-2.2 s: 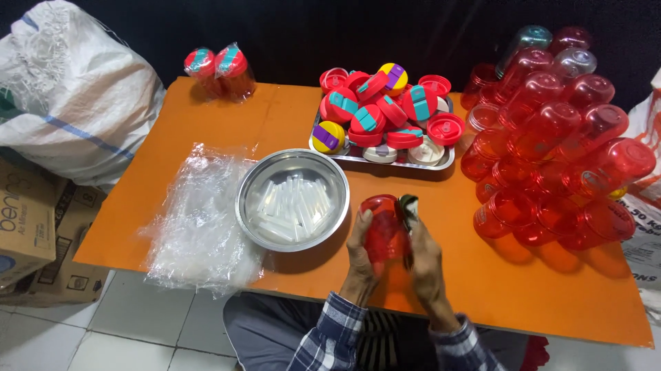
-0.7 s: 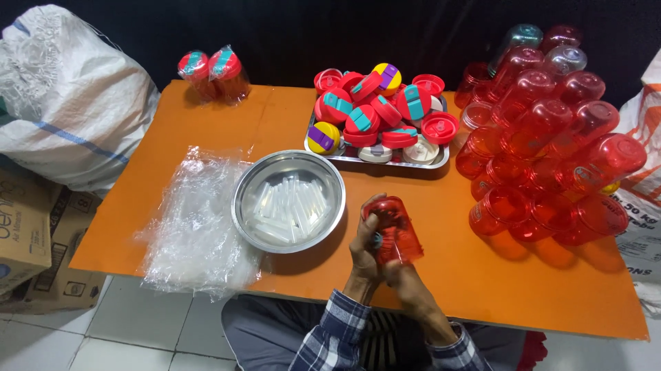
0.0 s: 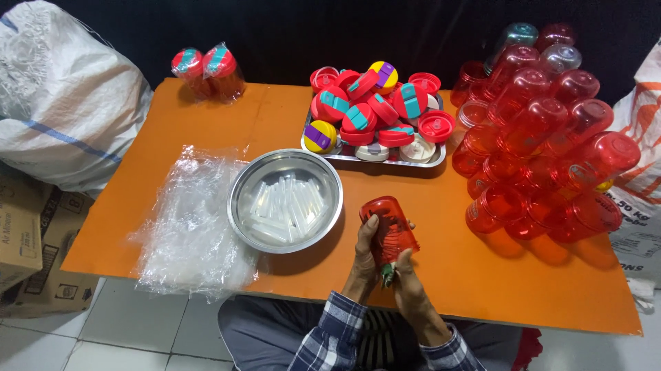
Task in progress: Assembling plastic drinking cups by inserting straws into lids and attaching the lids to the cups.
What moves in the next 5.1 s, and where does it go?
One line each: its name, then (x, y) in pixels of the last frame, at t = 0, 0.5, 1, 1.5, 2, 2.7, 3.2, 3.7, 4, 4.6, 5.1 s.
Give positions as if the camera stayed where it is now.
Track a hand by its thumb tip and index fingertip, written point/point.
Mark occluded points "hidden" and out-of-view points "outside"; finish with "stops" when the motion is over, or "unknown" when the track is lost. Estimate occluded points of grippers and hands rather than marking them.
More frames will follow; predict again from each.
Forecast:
translucent red plastic cup: (389, 229) (395, 235) (397, 234) (396, 235) (403, 228) (418, 221) (434, 191) (431, 186) (430, 184) stops
green and white patterned cloth: (390, 253) (395, 249) (400, 241) (409, 269) (419, 270) (437, 236) (443, 193) (443, 188) (440, 189) (413, 217) (387, 233)
left hand: (376, 218)/(398, 214) (377, 216)/(396, 225) (382, 227)/(393, 214) (376, 227)/(392, 219) (374, 216)/(391, 213) (391, 205)/(414, 212) (424, 214)/(408, 198) (425, 215)/(414, 188) (425, 213)/(415, 186) (398, 214)/(391, 199) (365, 207)/(362, 204)
right hand: (408, 251)/(383, 225) (368, 283)/(383, 272) (392, 262)/(371, 240) (446, 237)/(387, 228) (416, 247)/(400, 239) (427, 229)/(435, 231) (455, 186)/(459, 190) (452, 179)/(464, 181) (455, 178)/(466, 174) (419, 210)/(427, 206) (385, 228)/(405, 202)

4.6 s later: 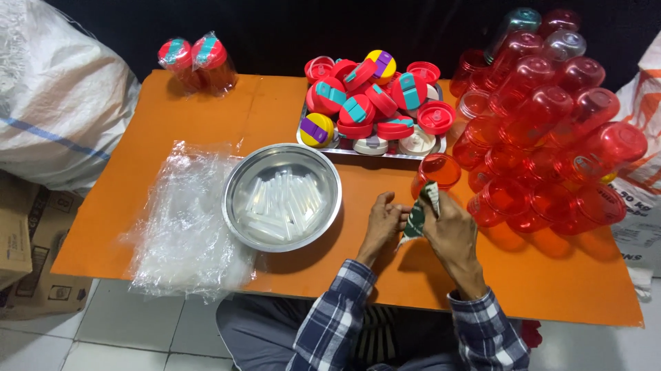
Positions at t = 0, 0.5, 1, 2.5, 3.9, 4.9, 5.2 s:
green and white patterned cloth: (419, 213) (391, 230) (419, 229) (425, 221) (425, 221) (404, 226) (389, 202)
red lid with teal flap: (396, 128) (396, 128) (396, 128) (392, 128) (366, 209) (368, 213) (370, 220)
left hand: (399, 206)/(392, 191) (366, 200)/(362, 197) (352, 194)/(356, 196) (378, 197)/(367, 179) (378, 224)/(369, 186) (347, 199)/(372, 198) (351, 202)/(372, 202)
right hand: (421, 203)/(430, 198) (386, 221)/(407, 195) (386, 201)/(399, 197) (380, 128)/(409, 115) (373, 234)/(375, 191) (410, 243)/(409, 230) (388, 232)/(393, 213)

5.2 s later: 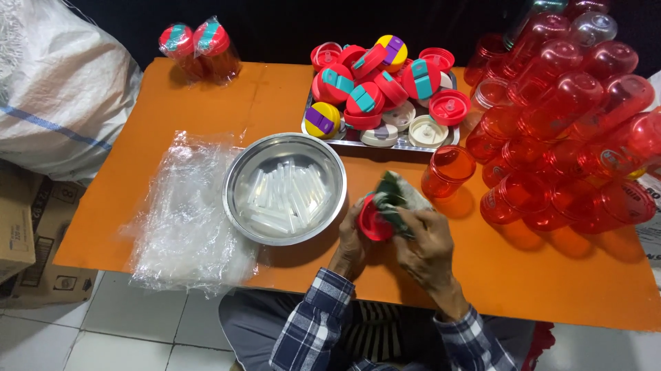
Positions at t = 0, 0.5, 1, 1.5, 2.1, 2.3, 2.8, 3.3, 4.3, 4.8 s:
green and white patterned cloth: (398, 201) (369, 217) (370, 201) (361, 206) (370, 210) (375, 202) (371, 208) (357, 205) (377, 216) (380, 222)
red lid with teal flap: (376, 217) (370, 203) hidden hidden (364, 203) (363, 213) (361, 210) (366, 207) (375, 201) (373, 196)
left hand: (356, 198)/(378, 198) (355, 194)/(368, 191) (342, 189)/(374, 189) (348, 193)/(375, 190) (351, 193)/(375, 193) (350, 191)/(375, 190) (345, 190)/(376, 189) (345, 178)/(374, 196) (361, 194)/(382, 185) (357, 192)/(377, 184)
right hand: (395, 230)/(401, 211) (361, 254)/(378, 232) (375, 226)/(383, 207) (362, 228)/(365, 214) (356, 242)/(363, 226) (369, 219)/(376, 204) (378, 221)/(380, 209) (377, 214)/(372, 204) (393, 220)/(377, 215) (409, 222)/(396, 217)

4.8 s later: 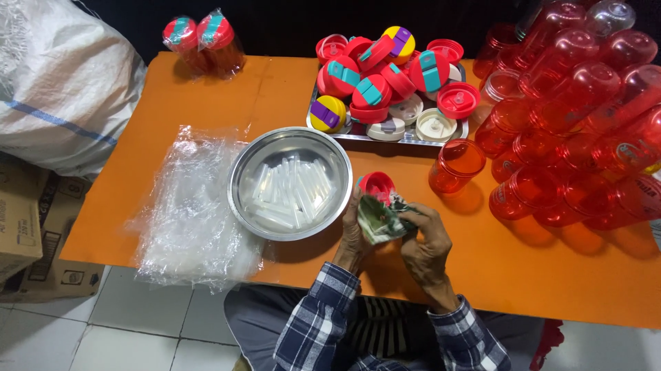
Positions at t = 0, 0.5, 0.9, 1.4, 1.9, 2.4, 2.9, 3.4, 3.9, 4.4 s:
green and white patterned cloth: (384, 218) (386, 205) (407, 188) (356, 218) (377, 185) (382, 210) (365, 190) (395, 182) (366, 207) (388, 183)
red lid with teal flap: (377, 192) (399, 198) (387, 205) (381, 201) (383, 224) (371, 201) (374, 219) (380, 206) (382, 198) (379, 209)
left hand: (361, 188)/(382, 180) (393, 209)/(395, 181) (380, 209)/(387, 188) (359, 189)/(380, 191) (354, 197)/(383, 187) (343, 188)/(372, 185) (347, 190)/(381, 196) (349, 184)/(380, 186) (364, 185)/(386, 186) (361, 184)/(382, 187)
right hand: (414, 218)/(400, 213) (406, 217)/(414, 207) (412, 194)/(419, 193) (368, 223)/(358, 210) (389, 188)/(379, 181) (399, 231)/(385, 209) (375, 194)/(372, 187) (405, 199)/(397, 188) (378, 222)/(370, 208) (398, 195)/(393, 185)

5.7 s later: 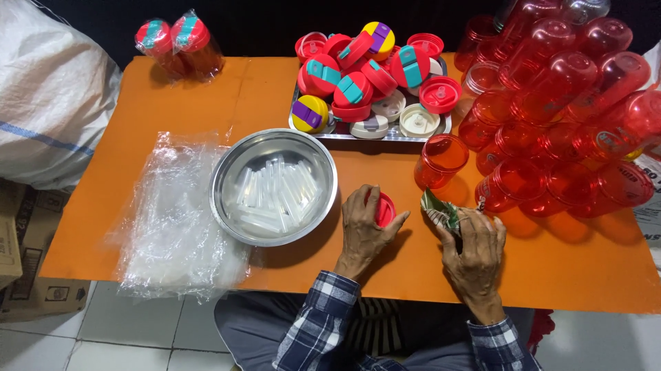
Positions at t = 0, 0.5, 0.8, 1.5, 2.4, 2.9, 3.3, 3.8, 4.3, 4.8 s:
green and white patterned cloth: (442, 214) (448, 224) (440, 216) (454, 225) stops
red lid with teal flap: (378, 209) (378, 211) (375, 210) (369, 214) (369, 214) (369, 214) (369, 214) (372, 213) (369, 198) (369, 199)
short clear plastic straw: hidden hidden hidden hidden hidden hidden (314, 167) (374, 159) (391, 179) (380, 187)
left hand: (406, 214)/(379, 188) (408, 218)/(379, 190) (401, 216)/(369, 188) (347, 231)/(343, 221) (306, 242)/(308, 230) (302, 244)/(303, 229) (314, 240)/(300, 219) (382, 244)/(362, 212) (388, 212)/(367, 186) (375, 200)/(371, 193)
right hand: (436, 228)/(460, 213) (448, 238)/(473, 233) (423, 239)/(436, 220) (354, 206)/(348, 200) (306, 186)/(307, 185) (292, 181)/(291, 175) (300, 167)/(300, 154) (365, 174)/(364, 164) (379, 185)/(379, 178) (370, 190)/(370, 183)

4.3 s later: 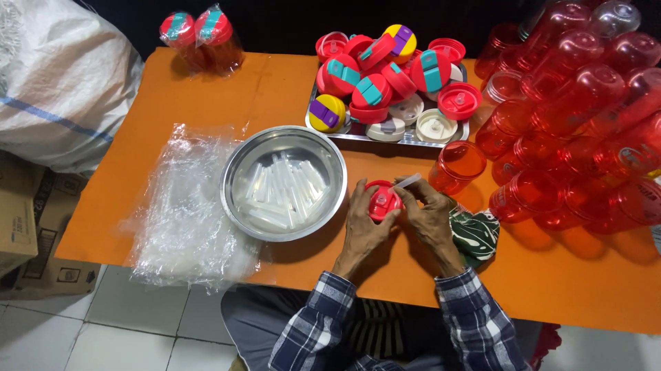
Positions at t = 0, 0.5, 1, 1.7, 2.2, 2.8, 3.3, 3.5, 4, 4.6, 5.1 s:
short clear plastic straw: (406, 182) (394, 190) (393, 189) stops
left hand: (400, 215)/(380, 188) (387, 202)/(383, 195) (385, 204)/(383, 194) stops
right hand: (393, 187)/(393, 181) (384, 192)/(384, 185) (382, 194)/(383, 187) (385, 193)/(387, 189) (386, 193)/(389, 189) (382, 193)/(387, 190) (379, 194)/(388, 193) (383, 196)/(390, 176) (382, 194)/(382, 187) (381, 193)/(387, 195) (380, 194)/(388, 194)

